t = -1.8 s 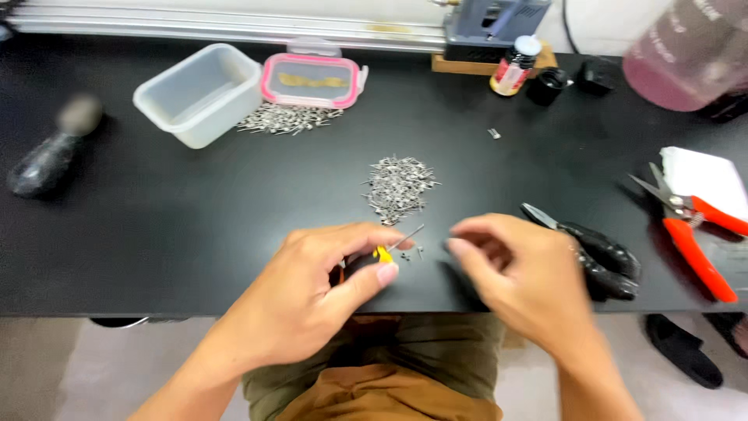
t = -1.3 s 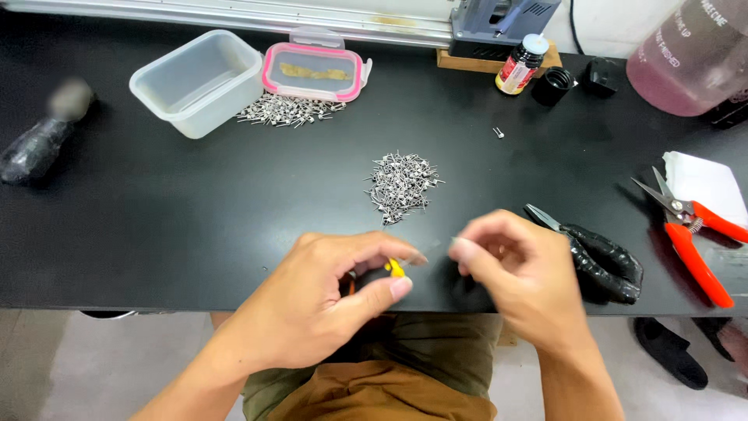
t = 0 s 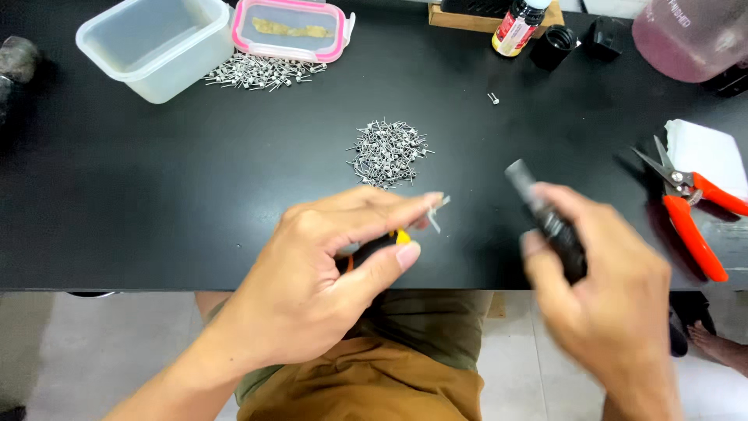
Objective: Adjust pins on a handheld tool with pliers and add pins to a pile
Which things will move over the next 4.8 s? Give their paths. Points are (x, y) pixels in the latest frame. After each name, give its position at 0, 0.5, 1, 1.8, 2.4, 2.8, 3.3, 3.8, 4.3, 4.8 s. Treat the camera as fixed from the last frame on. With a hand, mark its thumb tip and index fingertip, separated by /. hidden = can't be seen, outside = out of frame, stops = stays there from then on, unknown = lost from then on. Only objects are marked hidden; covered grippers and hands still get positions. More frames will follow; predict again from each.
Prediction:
yellow and black screwdriver: (400, 237) (398, 223) (388, 224) (392, 240) (389, 244) (391, 248) (371, 270) (376, 269) (405, 235) hidden
black taped pliers: (555, 228) (484, 259) (480, 264) (499, 270) (498, 279) (496, 282) (502, 278) (500, 280) (495, 295) (501, 308)
small metal spring pin: (434, 215) (425, 190) (417, 197) (425, 221) (419, 225) (420, 230) (410, 239) (403, 240) (400, 239) (384, 248)
left hand: (411, 247)/(442, 204) (410, 240)/(433, 177) (396, 239)/(420, 183) (404, 256)/(430, 220) (401, 260)/(421, 222) (399, 262)/(421, 233) (391, 273)/(410, 258) (395, 243)/(402, 255) (391, 240)/(399, 247) (372, 247)/(381, 244)
right hand: (536, 242)/(537, 192) (475, 249)/(477, 199) (462, 260)/(468, 214) (483, 269)/(470, 227) (478, 287)/(466, 239) (483, 278)/(469, 237) (493, 289)/(469, 239) (494, 287)/(469, 237) (478, 304)/(466, 251) (496, 336)/(473, 247)

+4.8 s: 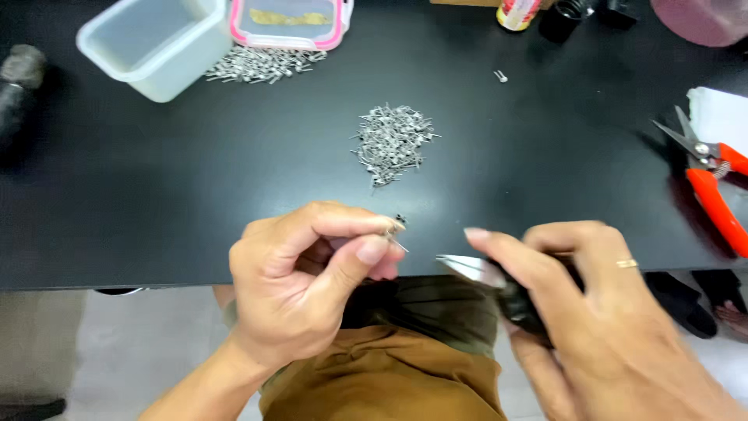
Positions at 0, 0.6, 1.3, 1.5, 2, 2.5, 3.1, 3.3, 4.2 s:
black taped pliers: (514, 295) (517, 314) (515, 316) (513, 320) (537, 312) (536, 315) (515, 320) stops
small metal spring pin: (392, 237) (407, 316) (405, 320) (406, 316) (389, 320) (407, 339) (405, 326) (398, 333) (408, 332)
left hand: (378, 237)/(388, 233) (404, 310)/(399, 301) (401, 299)/(397, 301) (397, 295)/(396, 301) (388, 305)/(382, 301) (399, 307)/(395, 320) (393, 293)/(389, 309) (390, 307)/(384, 315) (405, 325)/(399, 316)
right hand: (511, 323)/(484, 233) (520, 292)/(461, 271) (530, 291)/(456, 275) (506, 295)/(453, 275) (515, 280)/(480, 259) (516, 301)/(479, 267) (525, 312)/(461, 274) (520, 302)/(457, 283) (523, 299)/(457, 276)

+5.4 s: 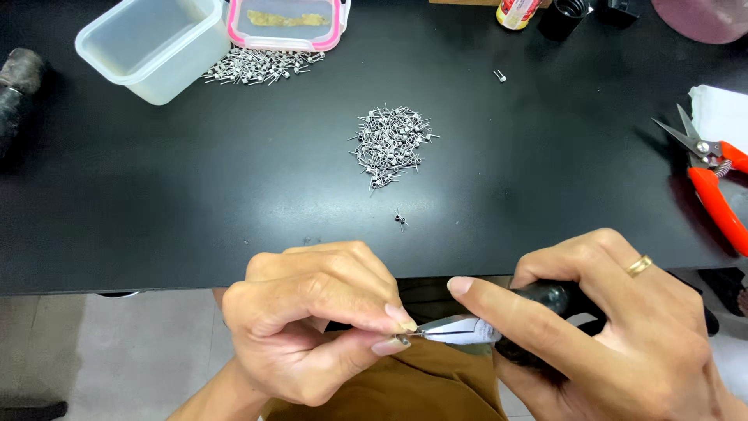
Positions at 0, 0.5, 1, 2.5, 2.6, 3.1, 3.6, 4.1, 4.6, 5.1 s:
yellow and black screwdriver: hidden hidden (394, 283) (367, 251) (370, 253) (369, 256) (380, 267) (388, 278) (280, 225) (286, 213)
black taped pliers: (524, 326) (523, 311) (492, 275) (425, 345) (427, 340) (423, 337) (471, 313) (477, 284) (475, 309) (479, 311)
small metal spring pin: (404, 337) (438, 296) (439, 275) (402, 245) (404, 249) (406, 253) (419, 262) (430, 274) (323, 220) (321, 225)
left hand: (404, 327)/(396, 325) (430, 300)/(432, 296) (403, 298)/(446, 286) (384, 271)/(402, 244) (384, 275)/(405, 247) (383, 273)/(403, 256) (400, 290)/(420, 265) (405, 300)/(432, 283) (293, 240)/(324, 211) (335, 261)/(314, 199)
right hand: (528, 299)/(465, 285) (449, 303)/(470, 276) (440, 282)/(463, 258) (423, 343)/(386, 312) (424, 334)/(385, 310) (419, 332)/(386, 325) (478, 306)/(442, 286) (428, 283)/(446, 266) (465, 304)/(447, 283) (465, 306)/(449, 287)

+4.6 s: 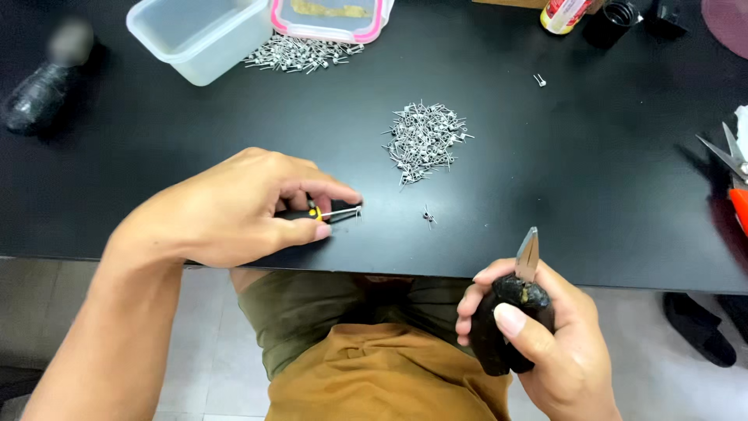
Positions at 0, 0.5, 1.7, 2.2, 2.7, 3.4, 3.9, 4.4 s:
yellow and black screwdriver: (316, 213) (322, 201) hidden hidden hidden (386, 252) (391, 229) (394, 228)
black taped pliers: (515, 313) (519, 316) (687, 238) (683, 239) (609, 205) (631, 207) stops
small metal spring pin: (429, 218) (429, 218) (429, 218) (429, 218) (429, 218) (435, 219) (452, 204) (455, 195)
small metal spring pin: (425, 215) (425, 215) (425, 215) (425, 215) (425, 215) (434, 215) (439, 211) (446, 205)
left hand: (328, 229)/(358, 203) (367, 253)/(349, 190) unknown
right hand: (499, 308)/(479, 286) (499, 310)/(481, 290) (649, 218)/(630, 202) (645, 222)/(630, 202) (569, 214)/(573, 177) (442, 227)/(448, 227) (460, 205)/(465, 215) (460, 200)/(455, 192)

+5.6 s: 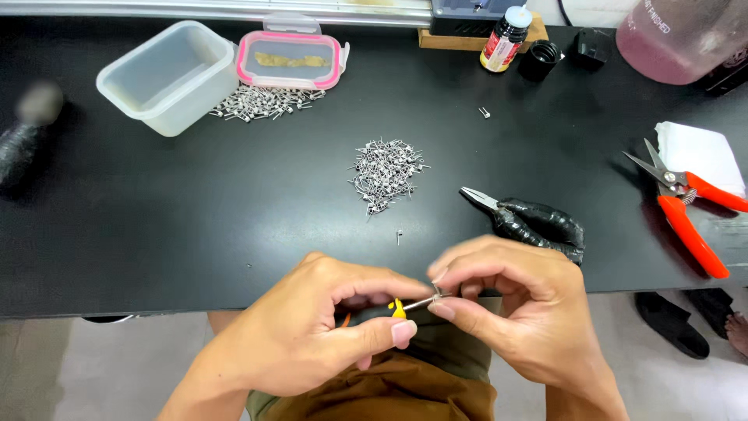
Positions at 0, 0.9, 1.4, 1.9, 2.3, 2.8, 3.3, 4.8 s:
yellow and black screwdriver: (396, 309) (380, 241) (383, 245) (384, 247) (383, 254) (387, 260) (379, 258) (398, 246)
black taped pliers: (531, 225) (475, 272) (468, 273) (482, 281) (488, 279) (489, 285) stops
small metal spring pin: (437, 295) (405, 208) (408, 210) (410, 221) (416, 233) (417, 237) (408, 237) (395, 251)
left hand: (412, 328)/(443, 302) (391, 254)/(413, 202) (395, 262)/(414, 201) (395, 261)/(412, 213) (391, 264)/(418, 227) (395, 271)/(416, 237) (387, 270)/(409, 237) (385, 257)/(396, 260)
right hand: (433, 301)/(439, 292) (465, 265)/(462, 224) (460, 264)/(458, 220) (474, 274)/(470, 236) (479, 269)/(465, 236) (483, 279)/(465, 245) (479, 285)/(461, 247) (484, 295)/(460, 252)

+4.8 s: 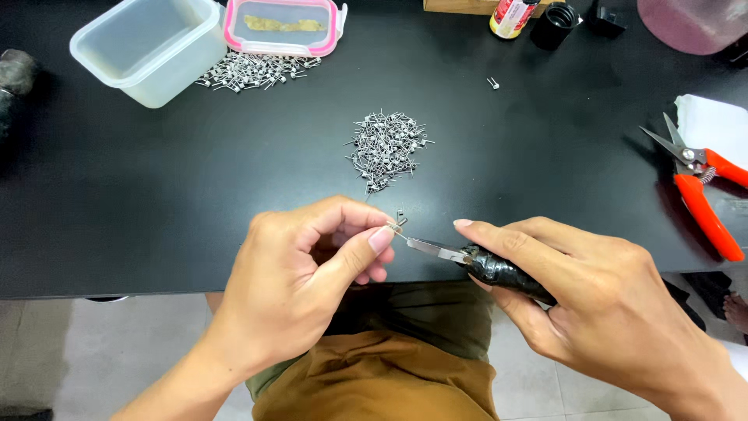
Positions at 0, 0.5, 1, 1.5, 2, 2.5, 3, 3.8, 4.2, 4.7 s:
black taped pliers: (496, 269) (492, 296) (540, 295) (503, 314) (505, 317) (508, 319) (551, 295) (504, 313) (502, 310) (505, 320)
small metal spring pin: (395, 229) (392, 227) (388, 269) (398, 320) (401, 324) (390, 322) (391, 325) (398, 314) (392, 313) (395, 332)
left hand: (385, 235)/(396, 239) (379, 230)/(388, 231) (384, 272)/(382, 262) (398, 312)/(393, 303) (394, 297)/(392, 303) (385, 293)/(384, 305) (387, 303)/(382, 303) (388, 288)/(384, 298) (383, 288)/(380, 298) (391, 319)/(384, 315)
right hand: (489, 276)/(465, 230) (475, 307)/(461, 248) (508, 269)/(503, 239) (502, 288)/(451, 275) (520, 296)/(448, 278) (514, 297)/(454, 278) (524, 268)/(493, 242) (503, 303)/(452, 273) (505, 281)/(450, 268) (491, 317)/(435, 292)

